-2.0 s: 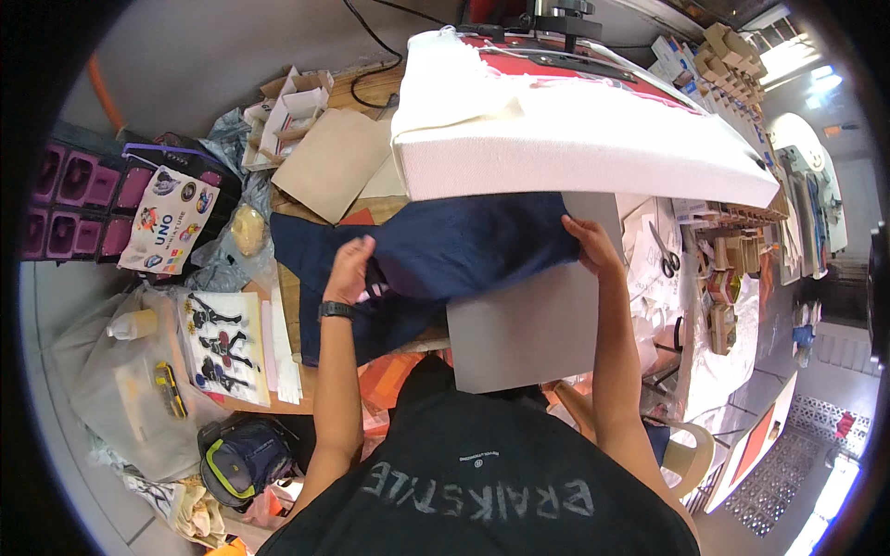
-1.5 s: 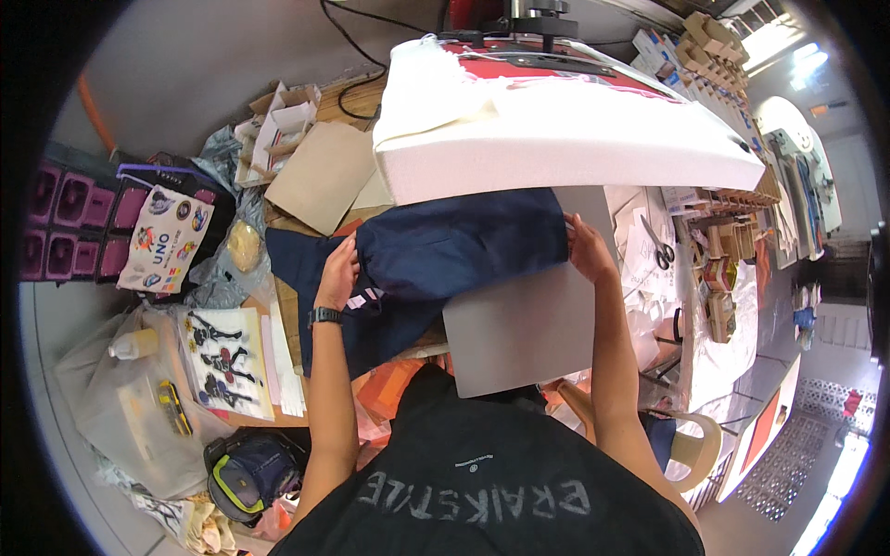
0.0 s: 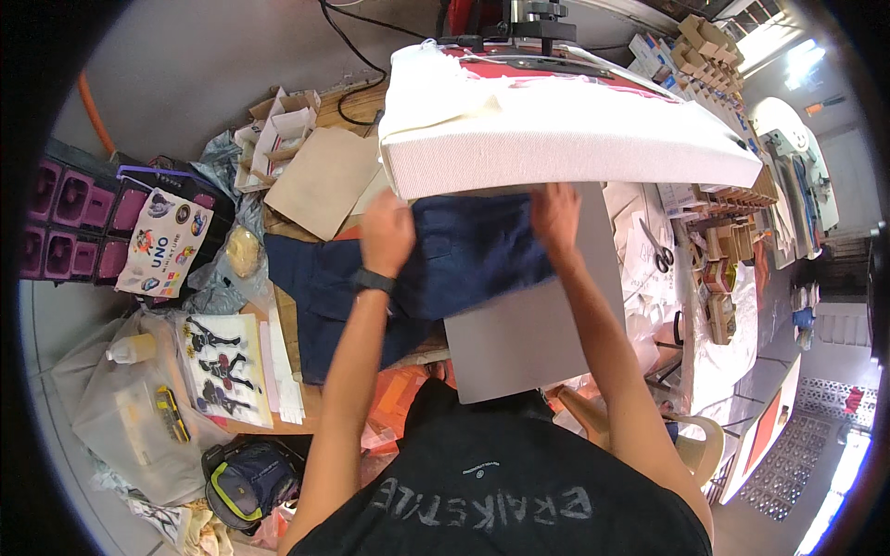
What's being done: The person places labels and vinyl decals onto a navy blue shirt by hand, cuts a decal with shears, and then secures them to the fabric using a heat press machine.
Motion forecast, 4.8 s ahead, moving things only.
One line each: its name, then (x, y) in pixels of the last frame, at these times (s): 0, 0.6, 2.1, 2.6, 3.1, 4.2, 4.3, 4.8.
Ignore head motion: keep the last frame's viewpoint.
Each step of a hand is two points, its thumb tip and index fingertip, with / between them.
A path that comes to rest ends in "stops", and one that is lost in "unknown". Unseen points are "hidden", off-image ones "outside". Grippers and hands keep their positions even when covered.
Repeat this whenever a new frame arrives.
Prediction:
navy blue shirt: (396, 278) (403, 272) (355, 370) (308, 373) (281, 395) (309, 348) (297, 350) (391, 291)
left hand: (408, 208)/(408, 197) (497, 204)/(492, 186) (335, 459)/(353, 449) (280, 413)/(276, 405) (245, 408)/(251, 401) (193, 397)/(188, 388) (161, 407)/(156, 395) (521, 199)/(523, 194)
right hand: (531, 197)/(537, 185) (544, 260)/(562, 256) (469, 466)/(467, 462) (427, 471)/(441, 463) (426, 444)/(427, 431) (288, 469)/(289, 458) (257, 474)/(259, 464) (533, 290)/(535, 294)

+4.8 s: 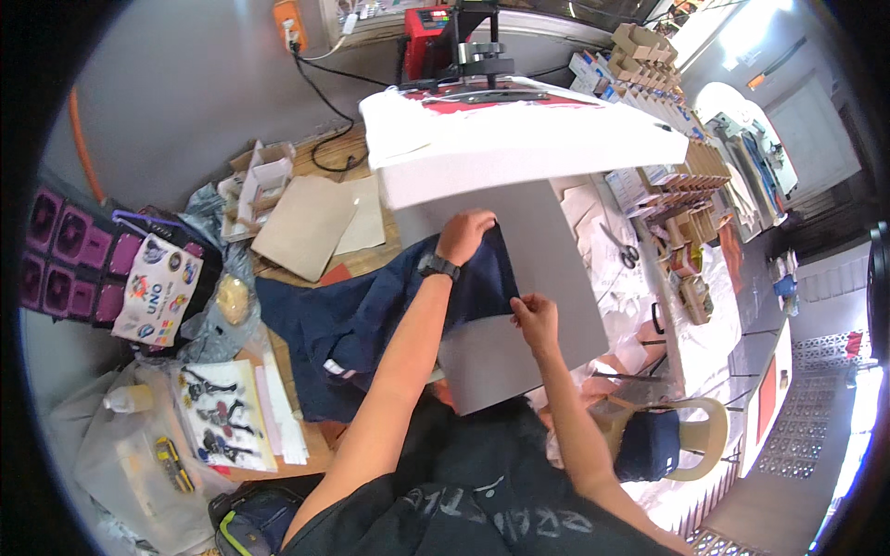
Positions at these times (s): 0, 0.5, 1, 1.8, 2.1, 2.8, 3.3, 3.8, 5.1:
left hand: (484, 221)/(485, 218) (385, 262)/(379, 255) (382, 257)/(375, 249) (467, 290)/(461, 260) (503, 321)/(492, 286) (386, 244)/(382, 250) (456, 275)/(441, 249) (506, 271)/(489, 240) (552, 328)/(549, 322)
right hand: (506, 301)/(509, 305) (517, 286)/(520, 280) (486, 221)/(484, 207) (498, 290)/(513, 258) (481, 256)/(493, 226) (451, 261)/(457, 230) (456, 256)/(462, 227) (599, 353)/(614, 342) (685, 312)/(684, 311)

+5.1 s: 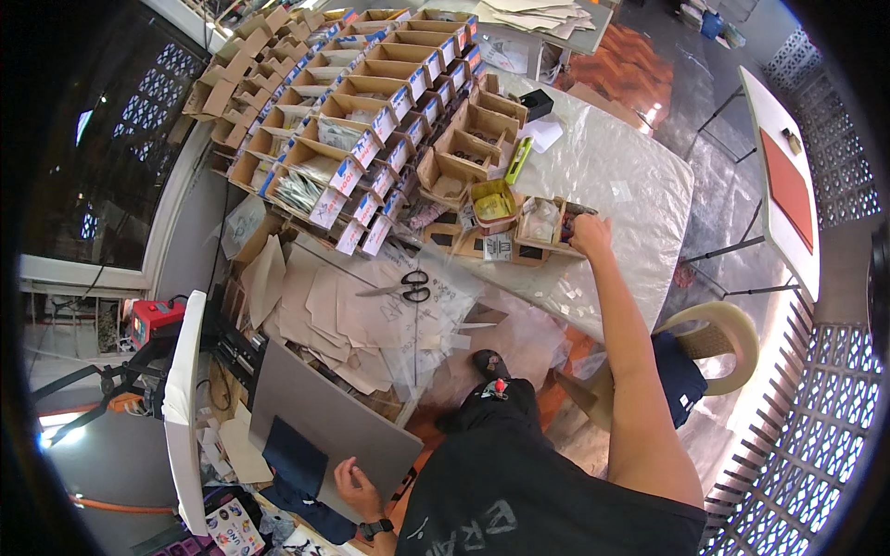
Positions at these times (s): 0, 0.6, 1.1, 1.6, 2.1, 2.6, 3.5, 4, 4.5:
small Philippine flag decal: hidden (570, 226) (579, 232) (427, 378) (355, 480) (330, 484) (276, 454) (241, 465) (214, 467)
black-handled shears: (400, 288) (400, 288) (400, 288) (400, 288) (400, 288) (400, 288) (410, 278) (409, 284) (314, 395)
left hand: (354, 468)/(353, 460) (369, 463)/(372, 457) (376, 462)/(379, 456) (401, 420)/(418, 412) (346, 492)/(345, 476) (326, 493)/(332, 485) (275, 460)/(260, 452) (251, 461)/(233, 460) (228, 461)/(201, 461)
right hand: (575, 237)/(576, 234) (577, 232)/(583, 232) (584, 236)/(587, 236) (439, 358)/(442, 359) (358, 470)/(350, 468) (332, 487)/(336, 485) (428, 272)/(420, 260) (430, 286)/(424, 276) (347, 441)/(330, 388)

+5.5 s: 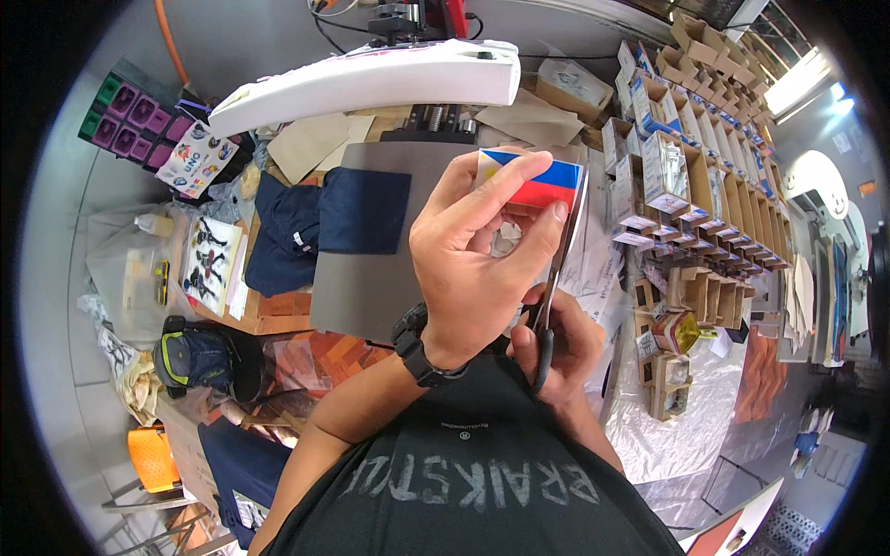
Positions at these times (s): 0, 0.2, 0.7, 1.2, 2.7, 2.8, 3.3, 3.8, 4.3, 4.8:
small Philippine flag decal: (530, 182) (544, 186) (549, 188) (546, 191) (414, 305) (413, 305) (396, 217) (392, 214) stops
black-handled shears: (555, 285) (561, 285) (565, 289) (562, 289) (590, 262) stops
left hand: (552, 215)/(542, 153) (561, 218)/(557, 159) (567, 223)/(561, 164) (565, 221)/(559, 166) (403, 298)/(406, 300) (403, 297)/(405, 301) (372, 237)/(367, 231) (379, 241)/(378, 221) stops
right hand: (505, 328)/(525, 295) (513, 328)/(533, 295) (520, 326)/(538, 298) (520, 320)/(538, 296) (435, 289)/(438, 287) (420, 288)/(423, 285) (401, 205)/(402, 196) (405, 245)/(409, 230) (391, 247)/(402, 225) (394, 249)/(403, 227)

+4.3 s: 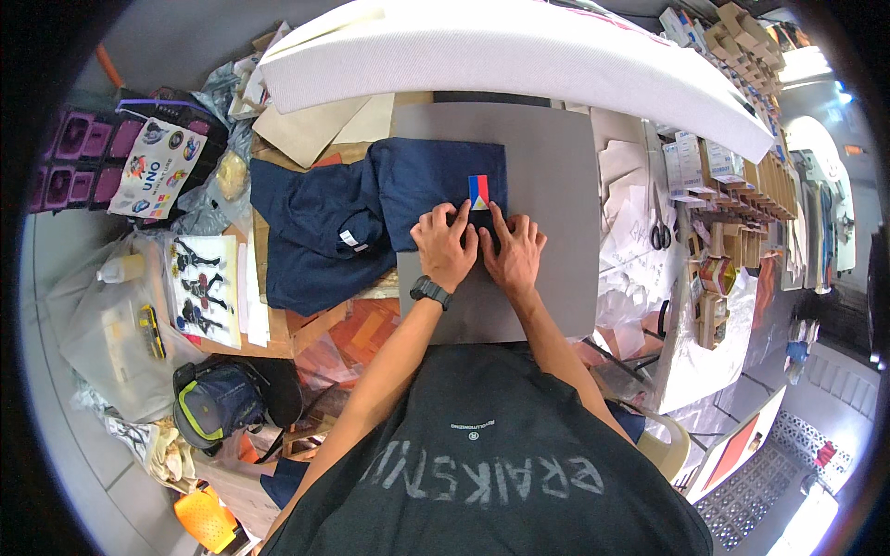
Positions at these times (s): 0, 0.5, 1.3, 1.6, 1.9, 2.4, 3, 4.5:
left hand: (469, 227)/(470, 201) (470, 228)/(468, 202) (380, 194)/(380, 173) (403, 188)/(404, 168) (406, 176)/(407, 159) (407, 161)/(386, 141) (468, 195)/(463, 169) (465, 194)/(455, 167)
right hand: (483, 231)/(494, 204) (485, 232)/(493, 205) (544, 274)/(544, 257) (528, 321)/(524, 306) (512, 310)/(503, 298) (511, 217)/(504, 195) (484, 215)/(495, 185) (490, 216)/(498, 189)

